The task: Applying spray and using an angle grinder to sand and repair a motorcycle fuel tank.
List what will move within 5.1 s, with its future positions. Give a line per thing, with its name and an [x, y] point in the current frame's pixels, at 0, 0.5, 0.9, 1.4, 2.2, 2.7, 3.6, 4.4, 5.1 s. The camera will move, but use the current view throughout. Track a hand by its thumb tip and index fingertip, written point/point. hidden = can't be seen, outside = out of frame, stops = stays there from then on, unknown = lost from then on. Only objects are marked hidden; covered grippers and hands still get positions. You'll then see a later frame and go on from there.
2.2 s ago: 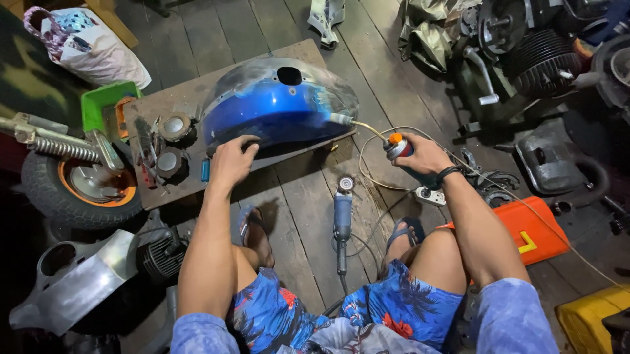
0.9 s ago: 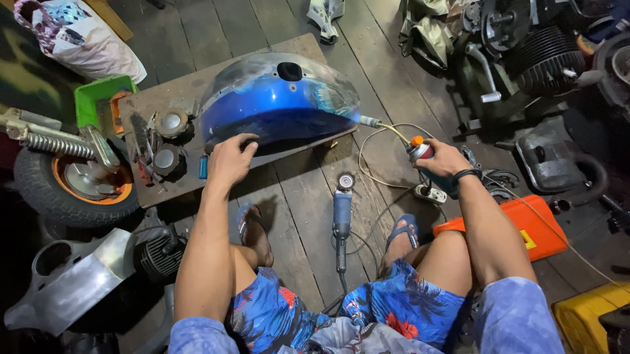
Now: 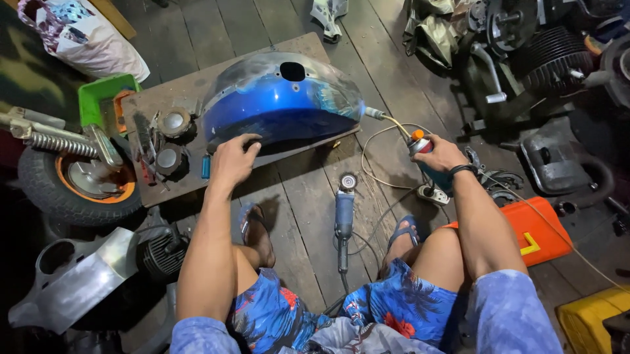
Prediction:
gas torch canister with orange knob: [425, 154] [424, 155] [411, 151] [400, 145] [401, 141] [402, 142] [429, 153] [430, 157] [415, 157]
right hand: [413, 156]/[425, 139] [411, 159]/[422, 137] [398, 156]/[410, 129] [386, 152]/[397, 122] [384, 148]/[399, 120] [388, 147]/[403, 121] [417, 155]/[431, 136] [417, 160]/[428, 141] [405, 162]/[413, 137]

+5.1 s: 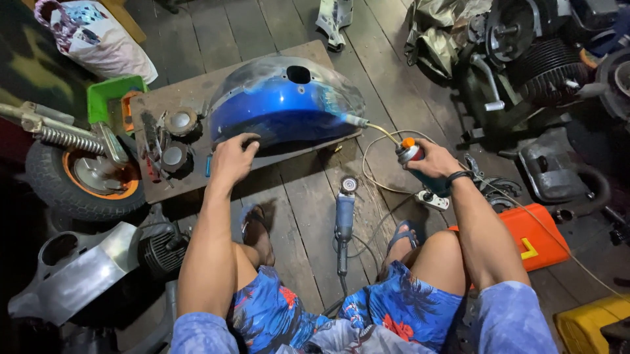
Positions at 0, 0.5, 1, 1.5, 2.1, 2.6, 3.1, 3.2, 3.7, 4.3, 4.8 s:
gas torch canister with orange knob: [416, 161] [409, 159] [413, 161] [429, 167] [436, 169] [432, 165] [426, 161] [424, 159] [409, 155] [403, 150] [400, 151]
right hand: [406, 166]/[414, 142] [397, 165]/[405, 138] [400, 167]/[410, 140] [417, 171]/[426, 147] [425, 171]/[435, 150] [420, 167]/[432, 148] [415, 165]/[426, 142] [414, 164]/[424, 140] [398, 161]/[408, 132] [389, 156]/[401, 128] [387, 156]/[397, 128]

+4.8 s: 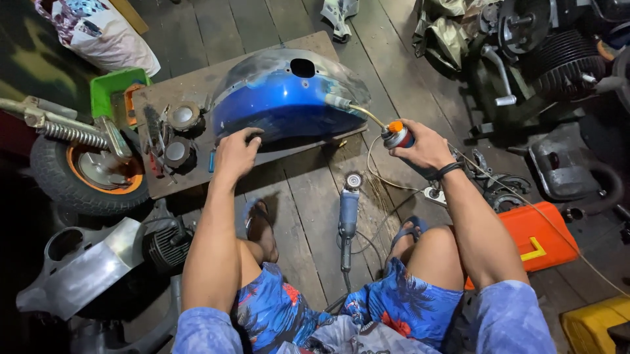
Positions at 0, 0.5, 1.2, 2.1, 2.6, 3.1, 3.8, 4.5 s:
gas torch canister with orange knob: [405, 146] [403, 150] [406, 175] [243, 198] [175, 212] [186, 220] [191, 224] [195, 202]
left hand: [255, 141]/[259, 134] [282, 130]/[282, 125] [393, 157]/[389, 150] [232, 175]/[229, 170] [172, 194]/[170, 195] [187, 210]/[185, 212] [199, 215]/[198, 218] [217, 139]/[208, 142]
right hand: [391, 151]/[402, 122] [392, 158]/[401, 127] [391, 181]/[403, 152] [253, 200]/[247, 159] [287, 169]/[289, 148] [346, 199]/[354, 189] [343, 220]/[360, 218] [338, 218]/[355, 218]

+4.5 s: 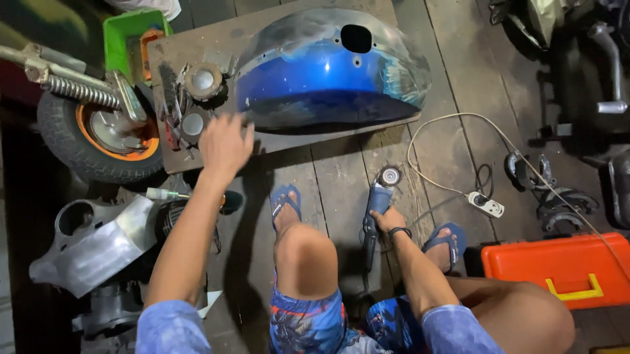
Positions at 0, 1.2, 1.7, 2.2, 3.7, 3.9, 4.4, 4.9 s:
blue angle grinder with red wire brush: [377, 210] [380, 209] [378, 209] [377, 208] [503, 162] [522, 179] [505, 193] [485, 182]
blue, partly stripped metal tank shell: [330, 72] [337, 71] [338, 82] [347, 76] [356, 108] stops
left hand: [251, 124]/[240, 125] [259, 32]/[247, 37] [263, 57]/[249, 56] [315, 31]/[297, 17] [429, 155]/[419, 146] [465, 215]/[450, 185] [460, 226]/[438, 211] [441, 206]/[432, 206]
right hand: [371, 211]/[387, 210] [372, 211]/[386, 214] [370, 210]/[385, 209] [372, 211]/[385, 208] [532, 134]/[525, 140] [532, 138]/[530, 149] [506, 157]/[499, 162] [484, 147]/[497, 157]

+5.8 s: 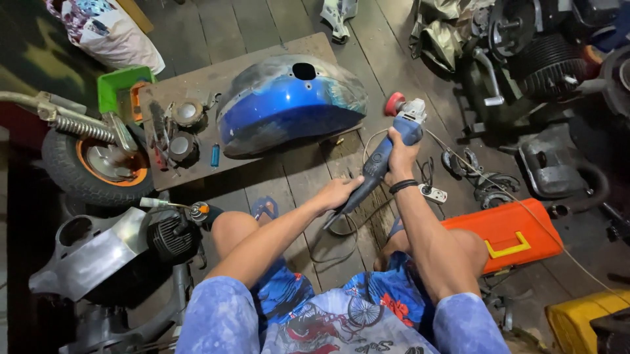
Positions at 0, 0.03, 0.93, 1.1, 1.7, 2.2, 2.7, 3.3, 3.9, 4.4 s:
blue angle grinder with red wire brush: [390, 149] [391, 150] [388, 144] [384, 143] [383, 138] [385, 138] stops
blue, partly stripped metal tank shell: [290, 104] [290, 104] [279, 90] [281, 90] [283, 89] [283, 89] [284, 90] [283, 91] [281, 89] [279, 87]
left hand: [362, 177]/[357, 186] [359, 178]/[354, 183] [248, 93]/[237, 83] [249, 94]/[239, 82] [250, 93]/[241, 82] [251, 94]/[241, 82] [250, 94]/[242, 83] [249, 94]/[240, 83] stops
right hand: [391, 124]/[411, 135] [390, 123]/[411, 134] [371, 121]/[397, 105] [367, 120]/[391, 101] [363, 118]/[386, 101] [367, 116]/[389, 100] [369, 114]/[390, 100] stops

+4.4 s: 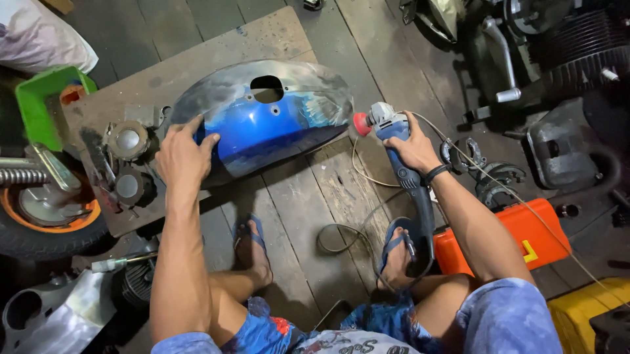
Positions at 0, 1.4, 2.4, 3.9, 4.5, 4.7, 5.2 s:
blue angle grinder with red wire brush: [404, 163] [404, 148] [404, 159] [401, 163] [400, 164] [400, 159] [398, 164]
left hand: [215, 137]/[201, 119] [211, 135]/[187, 122] [211, 137]/[189, 124] [208, 139]/[187, 129] [206, 140]/[186, 131] [208, 141]/[188, 131] [213, 133]/[193, 122]
right hand: [383, 139]/[405, 111] [384, 120]/[403, 99] [385, 132]/[403, 109] [382, 137]/[402, 113] [381, 139]/[400, 116] [382, 134]/[401, 112] [382, 136]/[403, 112]

